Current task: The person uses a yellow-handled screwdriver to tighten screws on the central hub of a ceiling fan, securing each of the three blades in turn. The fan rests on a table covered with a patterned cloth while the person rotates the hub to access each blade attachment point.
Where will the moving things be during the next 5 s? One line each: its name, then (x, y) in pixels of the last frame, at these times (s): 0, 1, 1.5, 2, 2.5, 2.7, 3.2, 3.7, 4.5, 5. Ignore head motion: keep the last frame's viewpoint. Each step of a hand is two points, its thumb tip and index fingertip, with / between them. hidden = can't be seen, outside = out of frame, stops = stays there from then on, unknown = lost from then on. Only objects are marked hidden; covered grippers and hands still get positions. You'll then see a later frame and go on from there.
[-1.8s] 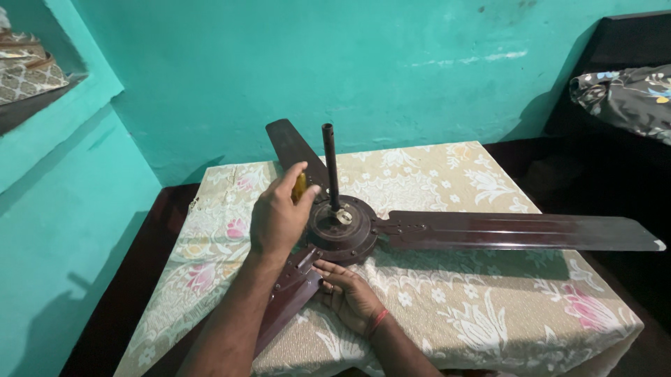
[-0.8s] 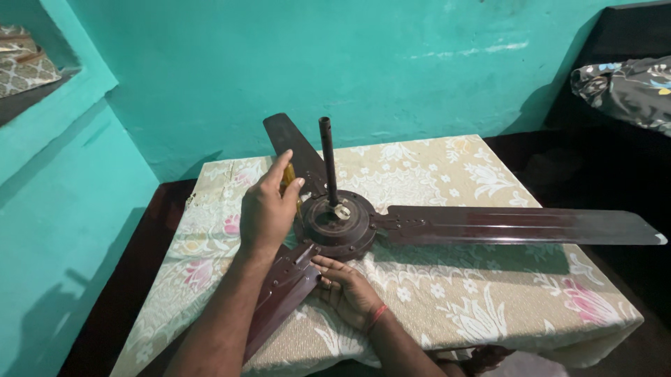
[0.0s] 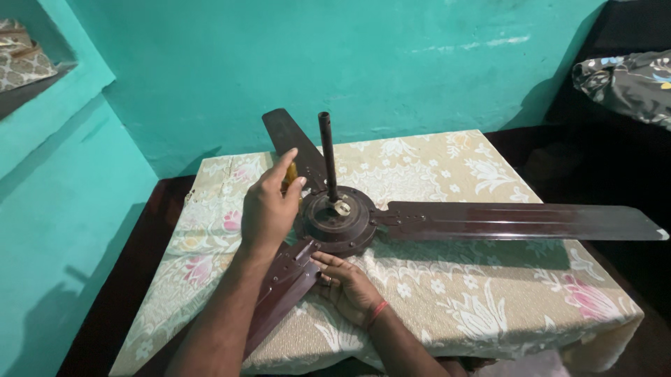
yellow-handled screwdriver: (292, 182) (286, 172) (285, 167) (287, 168) (283, 165) (281, 166) (288, 161) (292, 160) (253, 237) (256, 228)
left hand: (301, 182)/(291, 152) (290, 159)/(277, 132) (290, 156)/(280, 132) (297, 155)/(283, 131) (288, 154)/(280, 127) (290, 159)/(275, 132) (293, 150)/(284, 124) (301, 155)/(289, 132) (257, 219)/(278, 211) (254, 219)/(264, 203)
right hand: (324, 270)/(313, 257) (321, 271)/(309, 255) (346, 229)/(357, 216) (329, 227)/(346, 201) (329, 230)/(345, 200) (329, 230)/(346, 199) (328, 231)/(359, 195) (327, 232)/(361, 196) (332, 233)/(361, 195) (332, 234)/(361, 195)

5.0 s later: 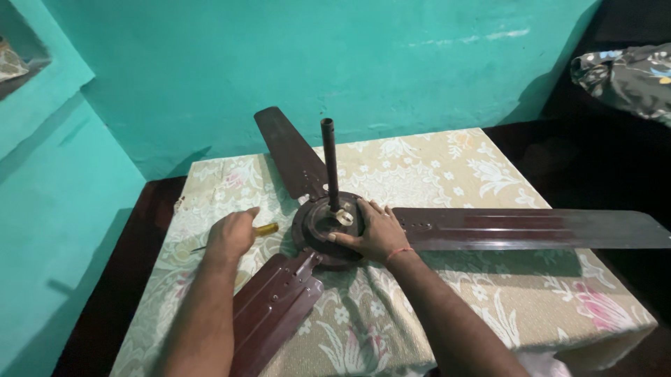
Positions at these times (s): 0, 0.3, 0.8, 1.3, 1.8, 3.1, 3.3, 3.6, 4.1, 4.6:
yellow-handled screwdriver: (250, 234) (252, 233) (279, 158) (296, 153) (298, 152) (302, 153) (304, 152) (308, 152) (304, 151) (300, 152)
left hand: (247, 224)/(258, 207) (247, 230)/(259, 223) (285, 155)/(268, 115) (299, 148)/(282, 112) (302, 151)/(287, 115) (305, 142)/(295, 116) (308, 142)/(299, 112) (313, 140)/(305, 113) (309, 142)/(302, 113) (313, 142)/(296, 109)

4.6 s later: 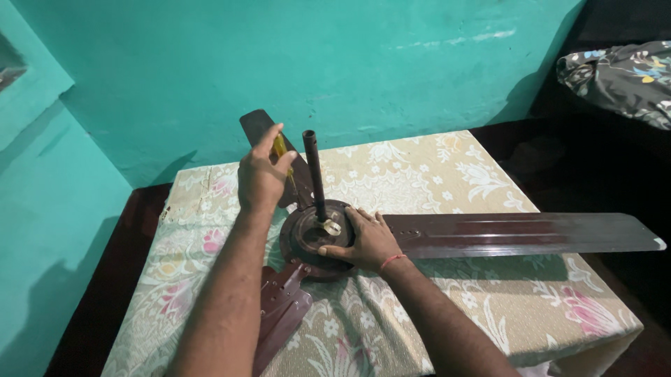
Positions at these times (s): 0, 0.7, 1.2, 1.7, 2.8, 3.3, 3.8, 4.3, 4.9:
left hand: (298, 151)/(279, 118) (297, 158)/(287, 127) (298, 157)/(286, 126) (297, 157)/(285, 125) (303, 159)/(295, 127) (295, 159)/(286, 123) (301, 153)/(290, 117) (300, 157)/(293, 121) (305, 156)/(296, 122)

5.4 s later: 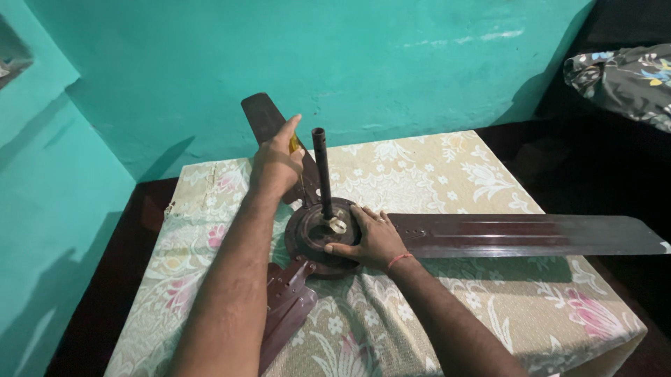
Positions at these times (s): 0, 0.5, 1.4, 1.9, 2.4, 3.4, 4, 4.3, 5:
yellow-handled screwdriver: (297, 157) (302, 154) hidden hidden (301, 144) (322, 103) (350, 145) (358, 156) (358, 164)
left hand: (301, 154)/(296, 115) (312, 152)/(300, 111) (319, 145)/(314, 117) (310, 145)/(307, 116) (308, 143)/(306, 111) (322, 93)/(289, 41) (359, 156)/(351, 127) (362, 161)/(348, 123) (319, 215)/(319, 209)
right hand: (328, 253)/(355, 205) (328, 255)/(355, 205) (326, 253)/(355, 204) (324, 254)/(358, 207) (331, 257)/(361, 210) (335, 258)/(360, 209) (337, 249)/(362, 208) (372, 166)/(370, 147) (361, 147)/(362, 123)

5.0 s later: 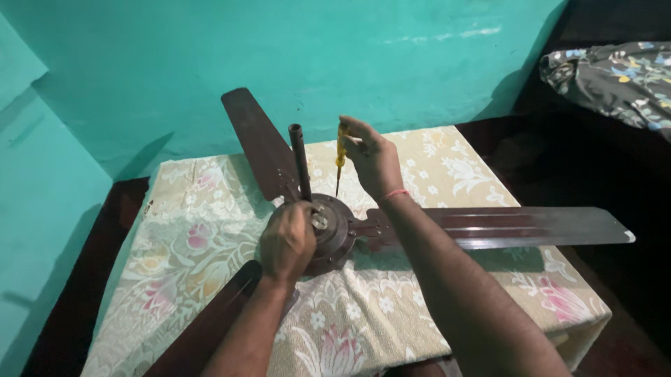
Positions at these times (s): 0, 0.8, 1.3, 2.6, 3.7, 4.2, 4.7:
yellow-handled screwdriver: (340, 159) (336, 162) (338, 160) (329, 169) (341, 159) stops
left hand: (301, 211)/(302, 205) (291, 224)/(287, 220) stops
right hand: (343, 142)/(343, 118) (342, 148)/(339, 124) (342, 144)/(342, 121) (315, 145)/(318, 123) (338, 131)/(343, 115) stops

